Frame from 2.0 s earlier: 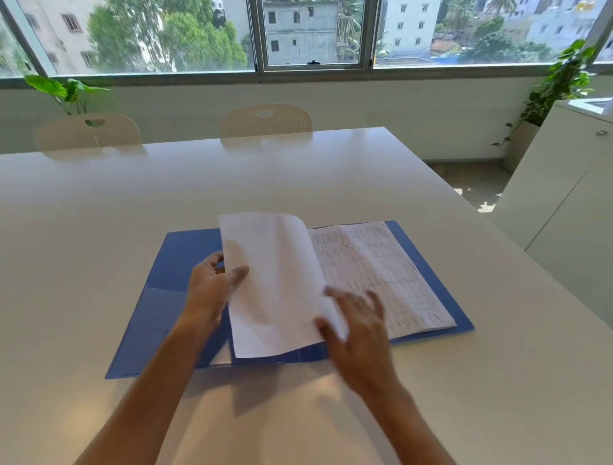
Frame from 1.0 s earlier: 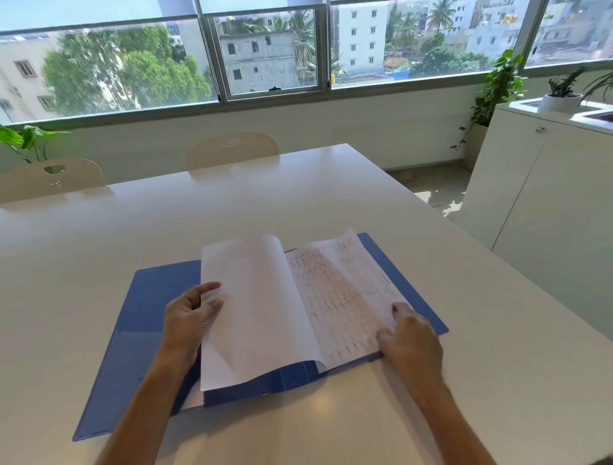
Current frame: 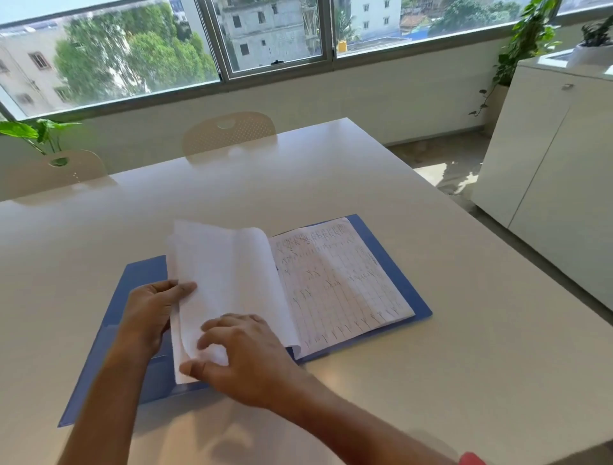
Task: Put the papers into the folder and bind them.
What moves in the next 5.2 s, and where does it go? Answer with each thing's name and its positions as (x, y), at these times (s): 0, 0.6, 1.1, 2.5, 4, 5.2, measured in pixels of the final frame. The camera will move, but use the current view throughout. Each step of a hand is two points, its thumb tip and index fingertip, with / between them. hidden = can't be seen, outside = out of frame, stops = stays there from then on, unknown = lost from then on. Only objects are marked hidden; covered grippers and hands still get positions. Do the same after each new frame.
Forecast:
stack of white printed papers: (283, 292) (282, 292) (281, 289) (285, 286) (237, 279) (245, 263)
left hand: (195, 282)/(196, 287) (182, 279)/(182, 274) (189, 278)/(174, 255) (211, 271)/(210, 280) (196, 240)/(217, 258) (191, 222)/(200, 210)
right hand: (185, 357)/(202, 337) (352, 308)/(385, 278) (343, 331)/(366, 292) (234, 311)/(228, 297) (265, 331)/(238, 284) (298, 239)/(291, 244)

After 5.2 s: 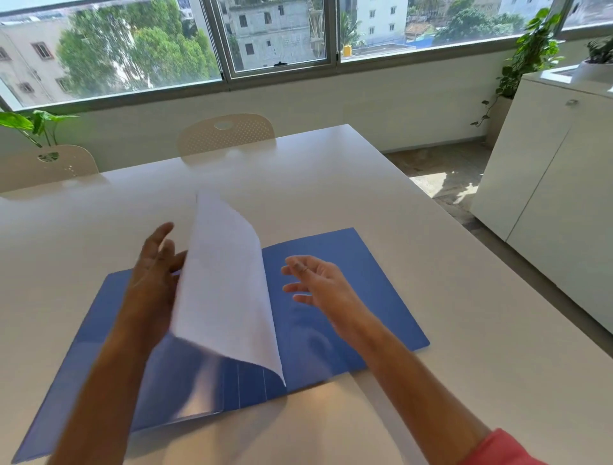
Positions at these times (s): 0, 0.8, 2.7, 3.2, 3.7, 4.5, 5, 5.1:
blue ring binder: (235, 334) (235, 334) hidden (303, 315) (328, 301) (330, 304) (330, 288) (322, 281)
stack of white printed papers: (228, 288) (327, 303) (328, 313) (328, 313) (328, 313) hidden hidden hidden
left hand: (171, 239)/(182, 225) (272, 317)/(269, 304) unknown
right hand: (289, 260)/(282, 263) (353, 265)/(347, 263) (348, 291)/(372, 263) (351, 291)/(378, 268) (404, 273)/(397, 272) (378, 291)/(380, 276) (376, 276)/(386, 272) (376, 282)/(380, 279)

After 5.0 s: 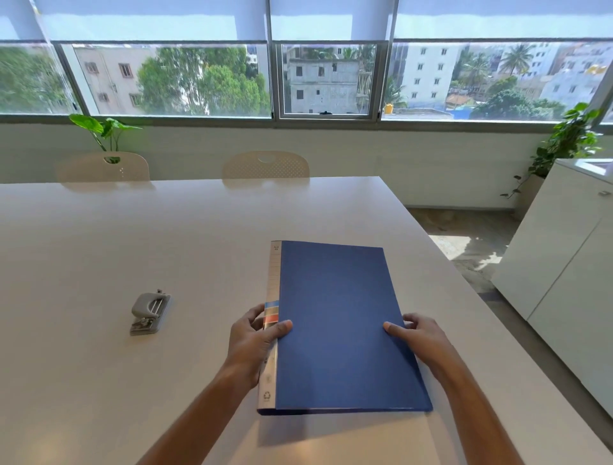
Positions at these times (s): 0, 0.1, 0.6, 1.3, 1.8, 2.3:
blue ring binder: (340, 324) (335, 317) (302, 273) (278, 226) (272, 230) (272, 231)
stack of white printed papers: hidden hidden (282, 331) (265, 263) (260, 263) (269, 262)
left hand: (291, 327)/(279, 306) (287, 322)/(273, 300) (247, 272)/(251, 263) (237, 227)/(244, 225) (234, 231)/(238, 231) (235, 229)/(234, 236)
right hand: (384, 325)/(394, 324) (383, 331)/(387, 329) (355, 289)/(352, 286) (318, 236)/(316, 238) (310, 237)/(313, 241) (309, 235)/(320, 239)

